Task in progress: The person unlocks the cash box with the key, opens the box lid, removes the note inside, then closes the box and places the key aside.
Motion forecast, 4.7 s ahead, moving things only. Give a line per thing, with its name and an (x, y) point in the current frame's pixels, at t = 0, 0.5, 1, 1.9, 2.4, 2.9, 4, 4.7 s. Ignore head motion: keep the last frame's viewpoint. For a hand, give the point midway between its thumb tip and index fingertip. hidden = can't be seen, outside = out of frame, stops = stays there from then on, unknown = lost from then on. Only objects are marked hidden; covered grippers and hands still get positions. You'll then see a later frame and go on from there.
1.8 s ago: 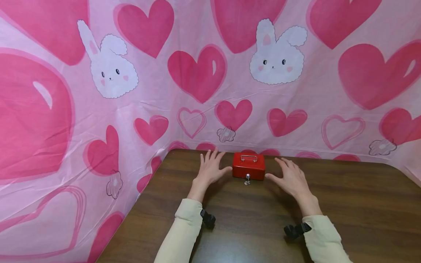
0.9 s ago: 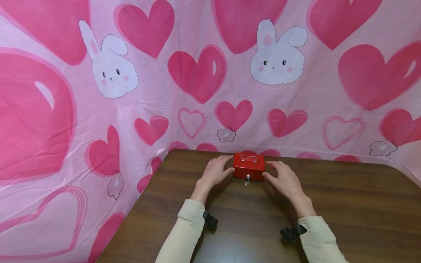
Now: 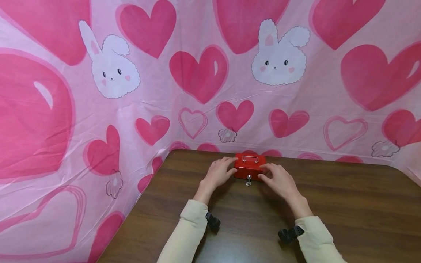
right hand: (261, 174) (253, 178) (250, 182) (249, 183) (251, 183) (251, 183) (256, 178) (266, 176)

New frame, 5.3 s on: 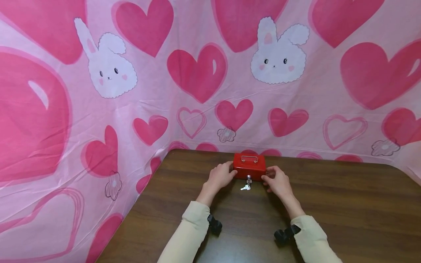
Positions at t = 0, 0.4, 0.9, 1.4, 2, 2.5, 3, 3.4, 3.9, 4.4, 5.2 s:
left hand: (235, 168) (235, 168) (235, 168) (235, 168) (235, 164) (236, 158) (238, 152) (238, 150) (236, 152) (235, 162) (235, 169)
right hand: (265, 175) (265, 175) (265, 175) (265, 173) (266, 166) (267, 157) (267, 150) (266, 146) (266, 149) (264, 165) (262, 172)

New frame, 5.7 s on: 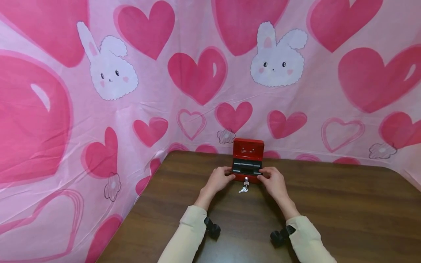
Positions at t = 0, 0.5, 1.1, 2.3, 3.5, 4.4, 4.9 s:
black plastic coin tray: (247, 167) (248, 167) (250, 166) (275, 161) (279, 166) stops
right hand: (261, 174) (260, 176) (264, 171) (292, 166) (294, 172) (290, 172) (288, 168)

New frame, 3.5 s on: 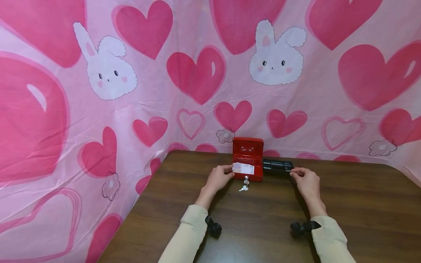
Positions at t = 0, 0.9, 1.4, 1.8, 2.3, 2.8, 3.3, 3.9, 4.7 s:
right hand: (294, 172) (290, 172) (287, 168) (282, 166) (269, 168) (256, 169) (251, 170) (248, 170) (248, 169)

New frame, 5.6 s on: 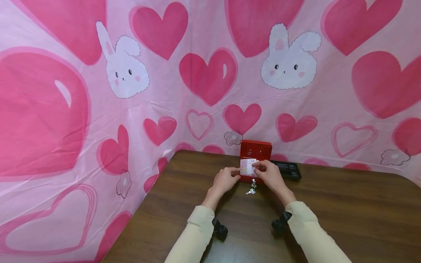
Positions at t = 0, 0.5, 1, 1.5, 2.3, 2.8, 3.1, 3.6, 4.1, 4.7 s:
pink folded banknote: (249, 167) (256, 166) (264, 167) (272, 169) (282, 175) (284, 181) (282, 184) (282, 188) stops
right hand: (255, 169) (262, 167) (270, 166) (281, 168) (291, 172) (292, 177) (291, 181) (291, 187) (292, 187) (289, 182)

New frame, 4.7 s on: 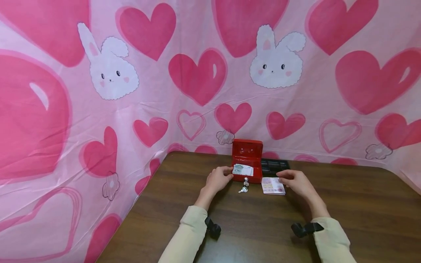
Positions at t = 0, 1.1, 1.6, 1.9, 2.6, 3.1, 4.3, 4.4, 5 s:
green folded banknote: (243, 170) (243, 170) (243, 170) (243, 170) (241, 169) (240, 167) (252, 164) (254, 165) (263, 165)
right hand: (279, 179) (264, 171) (256, 171) (254, 171) (248, 172) (246, 168) (263, 166) (266, 167) (275, 166)

